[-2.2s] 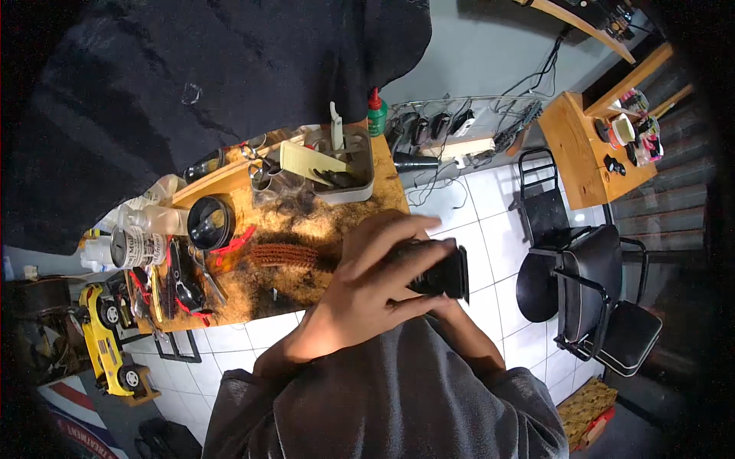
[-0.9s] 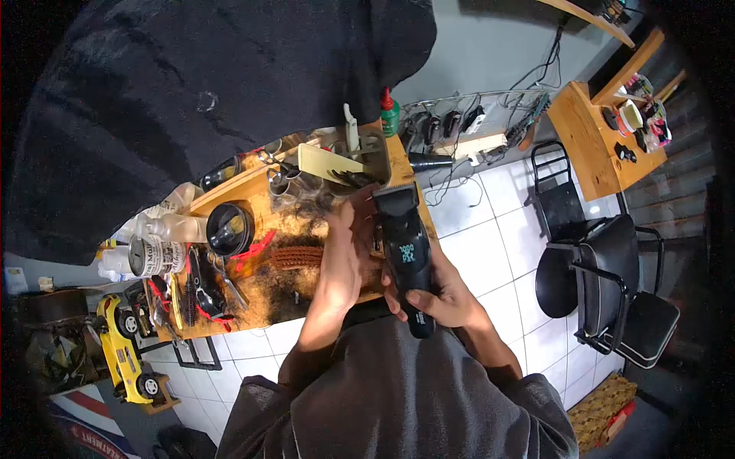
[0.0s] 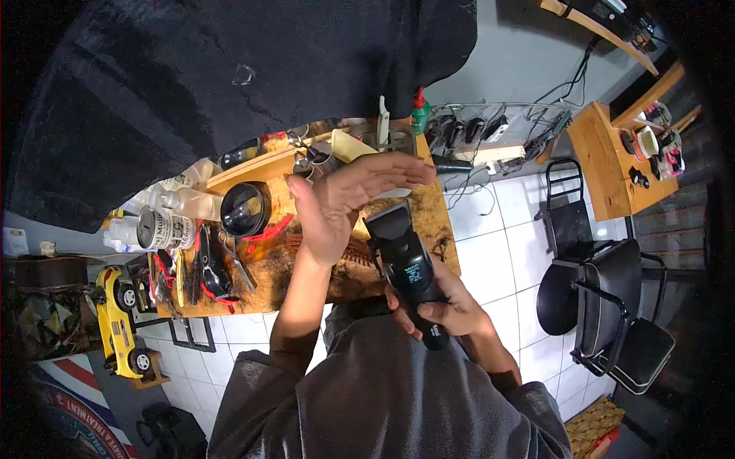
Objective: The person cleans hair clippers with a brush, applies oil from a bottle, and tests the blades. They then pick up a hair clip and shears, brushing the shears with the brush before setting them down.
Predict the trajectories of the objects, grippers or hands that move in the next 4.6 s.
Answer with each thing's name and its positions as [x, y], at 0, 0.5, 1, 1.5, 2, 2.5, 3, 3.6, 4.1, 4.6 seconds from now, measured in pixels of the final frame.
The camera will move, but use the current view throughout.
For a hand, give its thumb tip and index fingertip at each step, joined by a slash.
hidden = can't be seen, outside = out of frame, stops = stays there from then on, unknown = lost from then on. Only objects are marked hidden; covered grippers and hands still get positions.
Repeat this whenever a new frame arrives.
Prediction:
left hand: [262, 187]/[412, 165] [252, 196]/[414, 167] [249, 211]/[422, 182] [262, 222]/[417, 187] [262, 228]/[416, 190] [259, 224]/[416, 193] [269, 216]/[420, 198] [283, 207]/[410, 194] [279, 214]/[417, 199] [281, 216]/[419, 202]
right hand: [417, 312]/[395, 255] [407, 324]/[391, 256] [409, 321]/[391, 254] [408, 306]/[390, 253] [406, 308]/[390, 259] stops

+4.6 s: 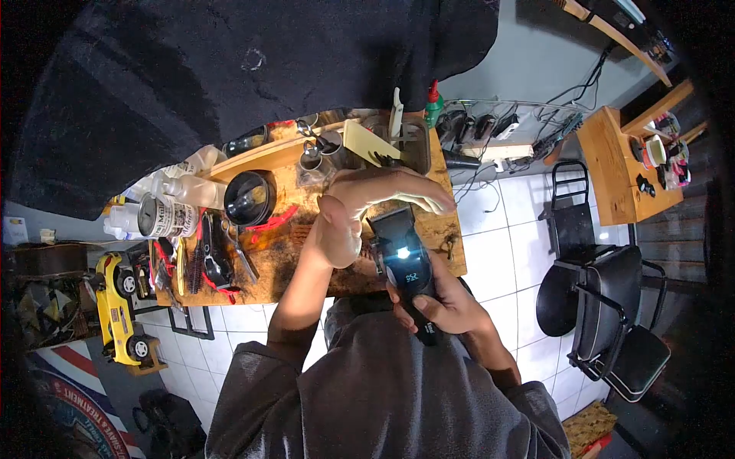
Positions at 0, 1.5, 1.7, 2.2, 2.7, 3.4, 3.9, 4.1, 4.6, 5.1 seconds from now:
black cordless hair clipper with display: [408, 271] [417, 288] [417, 287] [422, 268] [424, 264] [417, 268] [416, 264] [419, 264] [415, 264] [409, 281]
left hand: [293, 211]/[433, 199] [299, 366]/[457, 277] [303, 361]/[462, 271] [364, 267]/[469, 207] [398, 165]/[450, 182] [323, 214]/[450, 194] [288, 221]/[442, 203] [279, 226]/[438, 206] [307, 229]/[441, 211] [296, 258]/[429, 242]
right hand: [410, 301]/[398, 253] [411, 307]/[406, 268] [411, 306]/[408, 261] [406, 305]/[400, 256] [420, 314]/[402, 254] [410, 301]/[404, 251] [408, 296]/[415, 242] [401, 301]/[413, 254] [405, 311]/[416, 244] [391, 313]/[402, 263]

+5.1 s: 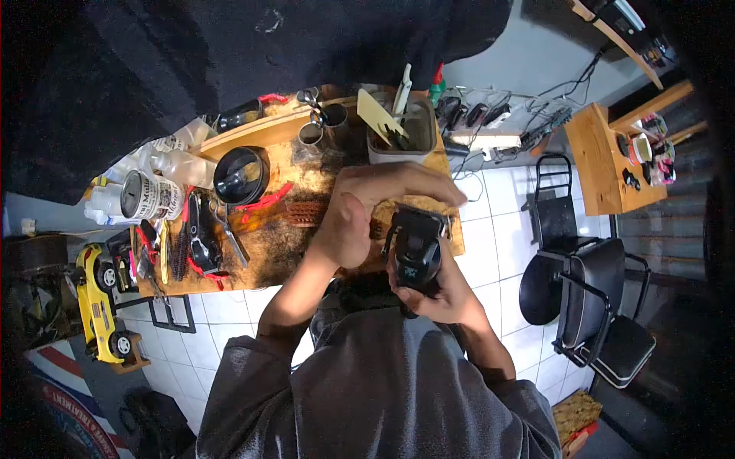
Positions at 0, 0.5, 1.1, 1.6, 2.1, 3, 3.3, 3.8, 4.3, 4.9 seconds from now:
black cordless hair clipper with display: [416, 257] [400, 279] [520, 233] [562, 202] [567, 188] [560, 166] [548, 161] [531, 131] [524, 121] [523, 121]
left hand: [331, 212]/[449, 210] [350, 204]/[418, 196] [499, 266]/[514, 226] [568, 223]/[572, 199] [565, 202]/[571, 184] [568, 162]/[567, 159] [565, 149]/[563, 148] [538, 110]/[534, 111] [534, 111]/[532, 110] [540, 131]/[539, 129]
right hand: [398, 291]/[408, 239] [377, 320]/[381, 271] [540, 228]/[530, 217] [571, 198]/[564, 192] [577, 183]/[571, 178] [543, 183]/[534, 183] [543, 169]/[551, 160] [531, 138]/[540, 139] [520, 129]/[530, 125] [531, 148]/[546, 144]

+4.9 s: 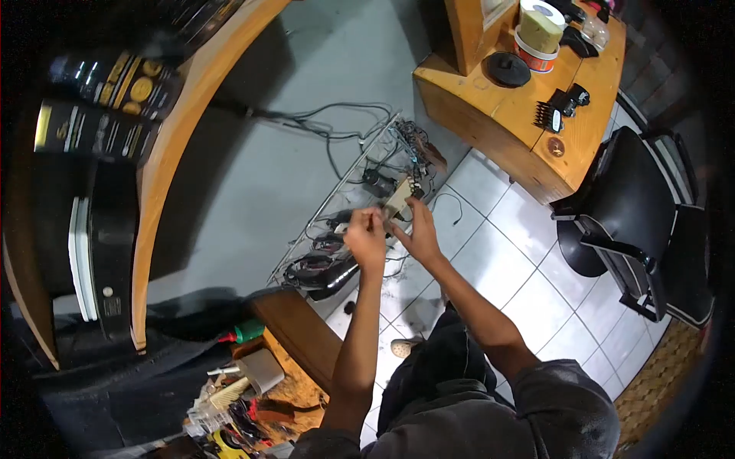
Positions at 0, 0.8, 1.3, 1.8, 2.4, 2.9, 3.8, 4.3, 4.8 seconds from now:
wooden brush with brown bristles: [277, 414] [277, 414] [282, 409] [261, 420] [237, 400] [249, 425] [250, 426] [251, 420] [257, 428]
red hair clip: [253, 410] [253, 410] [253, 410] [253, 410] [253, 410] [253, 410] [270, 428] [269, 417] [277, 431]
left hand: [375, 212]/[373, 211] [301, 425]/[302, 422] [303, 455]/[303, 452] [270, 444]/[263, 443] [247, 425]/[245, 424] [242, 435]/[235, 434] [245, 436]/[239, 435] [244, 430]/[240, 414] [245, 434]/[248, 422]
right hand: [394, 226]/[408, 199] [308, 406]/[300, 398] [301, 416]/[289, 407] [283, 431]/[275, 425] [257, 420]/[257, 410] [260, 443]/[277, 442] [272, 447]/[266, 437] [269, 437]/[275, 439] [270, 444]/[280, 441]

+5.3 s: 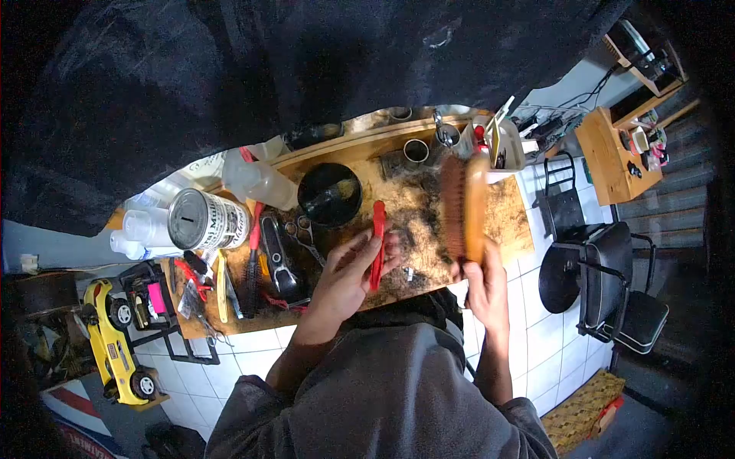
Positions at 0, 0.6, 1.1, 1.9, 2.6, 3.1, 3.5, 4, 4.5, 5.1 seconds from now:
wooden brush with brown bristles: [466, 216] [434, 229] [440, 226] [438, 255] [396, 306] [405, 265] [433, 243] [450, 227] [464, 203] [420, 231]
red hair clip: [377, 246] [389, 262] [390, 257] [382, 249] [387, 248] [385, 243] [379, 241] [398, 257] [384, 247] [419, 276]
left hand: [373, 237]/[387, 225] [377, 249]/[390, 240] [378, 252]/[390, 240] [368, 235]/[382, 230] [381, 245]/[393, 240] [373, 243]/[388, 236] [373, 235]/[387, 225] [390, 258]/[400, 243] [383, 249]/[400, 241] [405, 273]/[412, 263]
right hand: [463, 261]/[471, 238] [438, 268]/[455, 236] [447, 264]/[463, 229] [449, 291]/[460, 254] [430, 317]/[428, 282] [430, 294]/[432, 260] [450, 279]/[459, 243] [454, 266]/[470, 230] [469, 244]/[484, 216] [435, 282]/[444, 242]

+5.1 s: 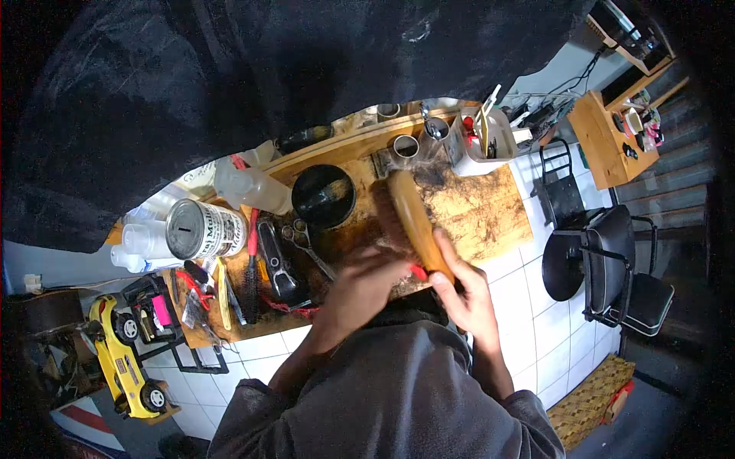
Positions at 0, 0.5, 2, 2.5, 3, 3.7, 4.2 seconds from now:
wooden brush with brown bristles: [413, 226] [438, 212] [396, 234] [397, 232] [477, 203] [423, 235] [414, 245]
red hair clip: [417, 272] [416, 270] [381, 220] [398, 226] [419, 251] [404, 247] [408, 263]
left hand: [401, 269]/[408, 258] [412, 272]/[414, 256] [365, 236]/[351, 213] [371, 242]/[365, 226] [401, 264]/[399, 249] [394, 270]/[387, 254] [377, 273]/[391, 270]
right hand: [432, 276]/[438, 235] [446, 253]/[460, 214] [416, 293]/[427, 245] [414, 282]/[428, 236] [450, 243]/[465, 228] [435, 274]/[450, 250] [439, 283]/[431, 264]

